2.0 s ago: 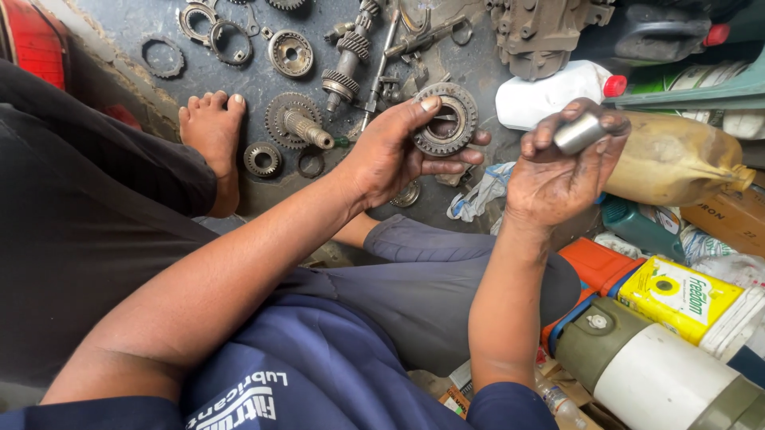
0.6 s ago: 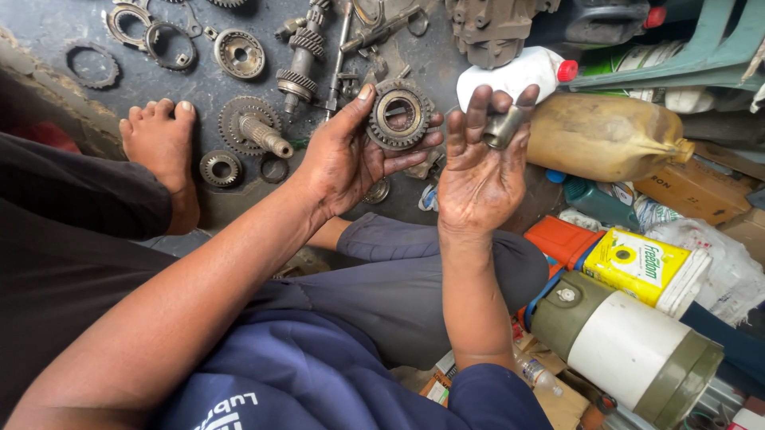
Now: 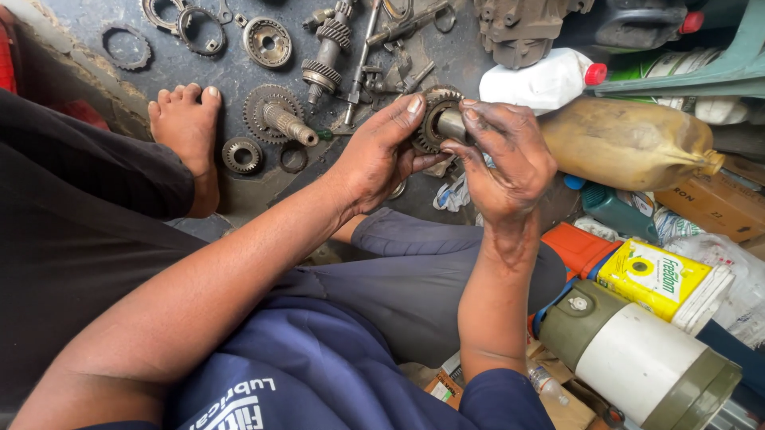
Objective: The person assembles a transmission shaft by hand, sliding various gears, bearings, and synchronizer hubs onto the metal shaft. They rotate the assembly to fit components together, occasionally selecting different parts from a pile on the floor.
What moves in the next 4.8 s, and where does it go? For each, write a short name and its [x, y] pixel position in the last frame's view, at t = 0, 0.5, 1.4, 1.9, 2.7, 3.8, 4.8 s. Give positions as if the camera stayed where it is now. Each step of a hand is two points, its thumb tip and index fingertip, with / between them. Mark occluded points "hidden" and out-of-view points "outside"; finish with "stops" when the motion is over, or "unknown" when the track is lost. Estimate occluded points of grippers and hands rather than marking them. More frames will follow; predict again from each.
steel sleeve bushing: [453, 124] [441, 130] [439, 132] [439, 131] [448, 133] [445, 139] [436, 116]
left hand: [414, 100]/[444, 101] [418, 110]/[440, 112] [418, 111]/[439, 112] [417, 105]/[430, 119] [415, 105]/[433, 121] [449, 164]/[442, 111] [423, 111]/[435, 97]
right hand: [438, 145]/[463, 117] [448, 147]/[457, 126] [449, 147]/[447, 122] [449, 149]/[444, 120] [442, 149]/[452, 141] [454, 159]/[454, 87] [456, 124]/[451, 72]

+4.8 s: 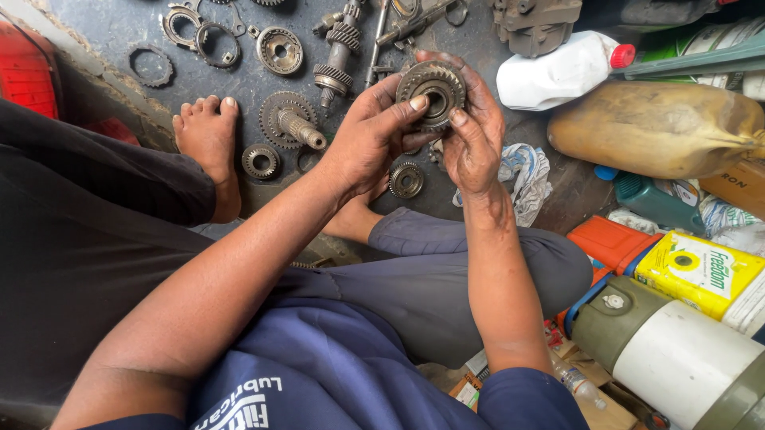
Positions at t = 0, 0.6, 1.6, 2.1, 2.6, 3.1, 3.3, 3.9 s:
small helical gear: [430, 96] [435, 103] [505, 196] [496, 187] [485, 166] [476, 120] [488, 123] [480, 125]
steel sleeve bushing: [435, 103] [437, 111] [508, 188] hidden hidden hidden [490, 127] [476, 122]
left hand: [420, 99]/[433, 83] [436, 114]/[437, 81] [470, 216]/[501, 184] [464, 207]/[503, 154] [468, 192]/[474, 138] [486, 132]/[453, 106] [464, 102]/[465, 123] [462, 116]/[473, 123]
right hand: [455, 109]/[447, 56] [448, 115]/[450, 62] [482, 193]/[532, 186] [493, 187]/[520, 165] [489, 181]/[508, 142] [460, 165]/[495, 84] [467, 160]/[501, 89] [459, 180]/[480, 89]

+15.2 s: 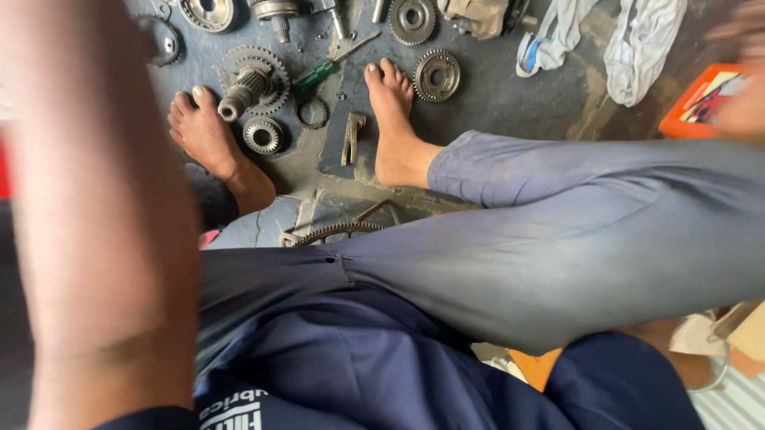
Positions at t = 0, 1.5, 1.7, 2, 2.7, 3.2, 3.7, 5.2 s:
large toothed gear: [438, 75] [452, 81] [451, 83] [453, 78] [467, 89] [566, 101] [369, 271] [249, 244]
thin synchronizer ring: hidden [450, 82] [450, 85] [453, 82] [467, 93] [568, 92] [381, 250] [283, 208]
left hand: [314, 38]/[312, 20] [428, 94]/[428, 75] [428, 94]/[426, 76] [427, 96]/[425, 81] [452, 94]/[438, 69] [518, 103]/[507, 50] [277, 241]/[335, 206] [203, 203]/[241, 170]
right hand: [704, 39]/[709, 5] [467, 84]/[471, 73] [465, 83]/[471, 69] [458, 90]/[475, 60] [474, 99]/[492, 73] [609, 98]/outside [421, 260]/[420, 181] [360, 229]/[316, 229]

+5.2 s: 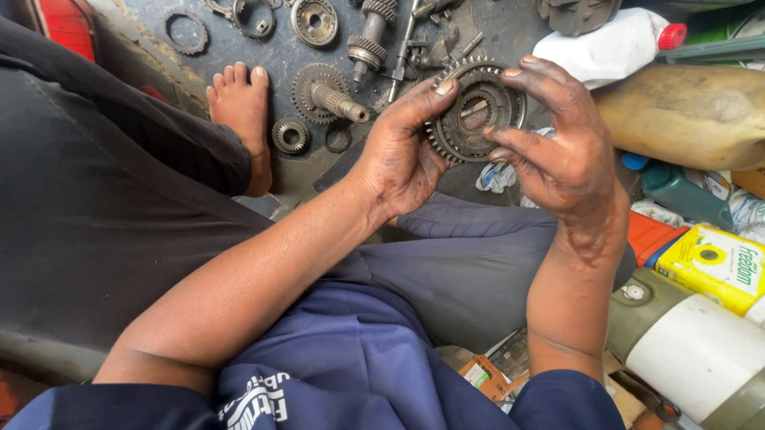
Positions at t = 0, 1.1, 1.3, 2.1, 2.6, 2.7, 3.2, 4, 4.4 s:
large toothed gear: [476, 112] [484, 136] [488, 143] [478, 143] [478, 134] [477, 130] [474, 131] [481, 137] [474, 133]
thin synchronizer ring: [477, 115] [484, 139] [490, 145] [482, 141] [482, 135] [482, 131] [479, 134] [482, 140] [475, 136]
left hand: [442, 81]/[470, 82] [459, 99]/[484, 103] [459, 100]/[488, 106] [425, 69]/[493, 111] [417, 58]/[482, 102] [417, 64]/[479, 100] [421, 75]/[480, 103] [466, 117]/[481, 106] [458, 109]/[473, 104]
right hand: [492, 157]/[492, 134] [501, 139]/[517, 114] [502, 128]/[513, 98] [515, 121]/[505, 107] [487, 171]/[493, 143] [479, 174]/[478, 149] [488, 181]/[486, 161] [492, 152]/[517, 108] [507, 121]/[507, 102]

